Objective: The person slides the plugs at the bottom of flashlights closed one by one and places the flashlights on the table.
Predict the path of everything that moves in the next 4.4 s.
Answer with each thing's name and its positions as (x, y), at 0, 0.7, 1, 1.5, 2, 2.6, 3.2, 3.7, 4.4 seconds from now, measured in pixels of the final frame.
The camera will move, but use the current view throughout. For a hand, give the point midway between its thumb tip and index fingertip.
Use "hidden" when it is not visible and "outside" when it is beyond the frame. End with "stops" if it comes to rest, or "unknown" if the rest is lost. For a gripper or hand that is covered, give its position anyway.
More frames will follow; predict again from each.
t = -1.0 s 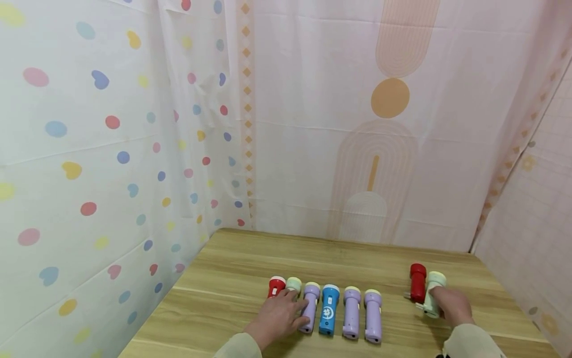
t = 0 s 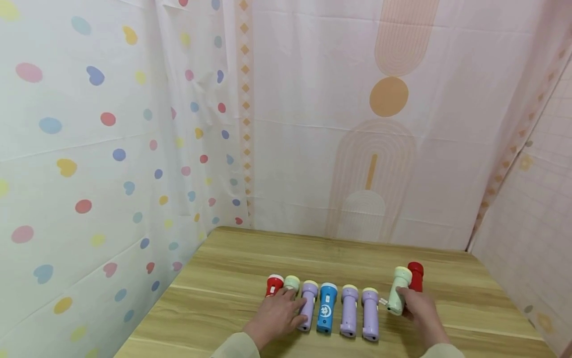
pale green flashlight: (399, 290) (385, 293) (378, 294) (372, 296) (365, 296) (357, 298) (349, 300) stops
left hand: (294, 308) (294, 306) (301, 303) (306, 303) (314, 304) (321, 309) (326, 314) stops
right hand: (384, 290) (368, 291) (360, 292) (354, 294) (346, 295) (340, 295) (333, 296) stops

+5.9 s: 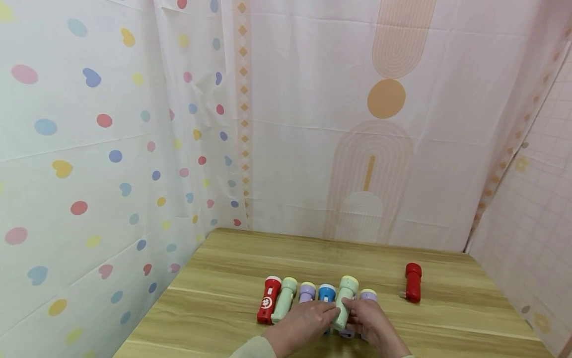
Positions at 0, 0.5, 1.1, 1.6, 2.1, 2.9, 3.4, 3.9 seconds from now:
pale green flashlight: (345, 302) (344, 302) (343, 302) (344, 302) (345, 302) (356, 300) (362, 298) (371, 297)
left hand: (321, 317) (321, 317) (322, 318) (321, 320) (322, 320) (313, 318) (309, 316) (306, 316)
right hand: (329, 301) (328, 300) (327, 300) (328, 301) (330, 300) (341, 298) (346, 296) (355, 295)

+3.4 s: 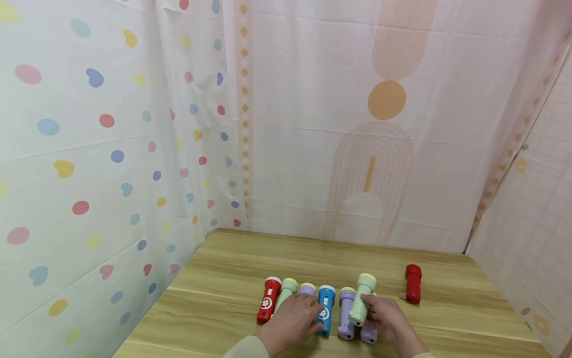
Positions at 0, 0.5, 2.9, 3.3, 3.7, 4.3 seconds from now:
pale green flashlight: (362, 299) (371, 298) (390, 317) stops
left hand: (309, 317) (306, 317) (292, 311) stops
right hand: (346, 297) (355, 296) (378, 314) (378, 315) (378, 315) (384, 306)

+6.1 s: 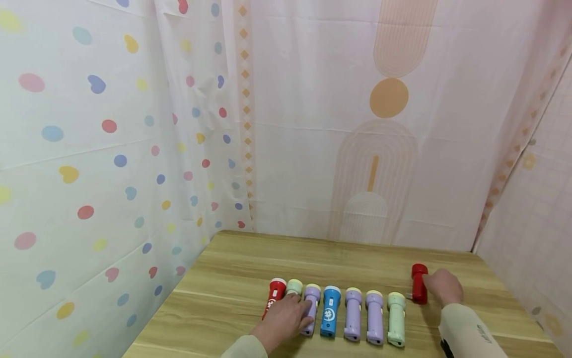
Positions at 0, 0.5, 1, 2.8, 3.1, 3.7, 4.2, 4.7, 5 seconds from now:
all-red flashlight: (419, 283) (419, 283) (420, 283) (428, 283) (429, 281) (423, 271) (409, 263) (398, 264) (391, 266)
right hand: (413, 281) (409, 282) (407, 283) (415, 284) (415, 283) (410, 273) (396, 264) (384, 265) (375, 267)

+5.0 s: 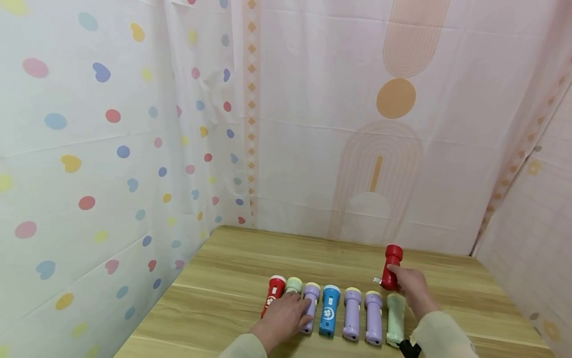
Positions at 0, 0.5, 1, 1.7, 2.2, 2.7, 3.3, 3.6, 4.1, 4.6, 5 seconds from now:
all-red flashlight: (391, 267) (383, 272) (375, 276) (366, 282) (355, 290) (352, 295) (349, 296) stops
left hand: (298, 309) (298, 311) (297, 311) (312, 300) (320, 301) (327, 306) (328, 310) (328, 312) stops
right hand: (376, 268) (368, 272) (361, 276) (349, 281) (340, 289) (336, 291) (332, 294) (333, 295) stops

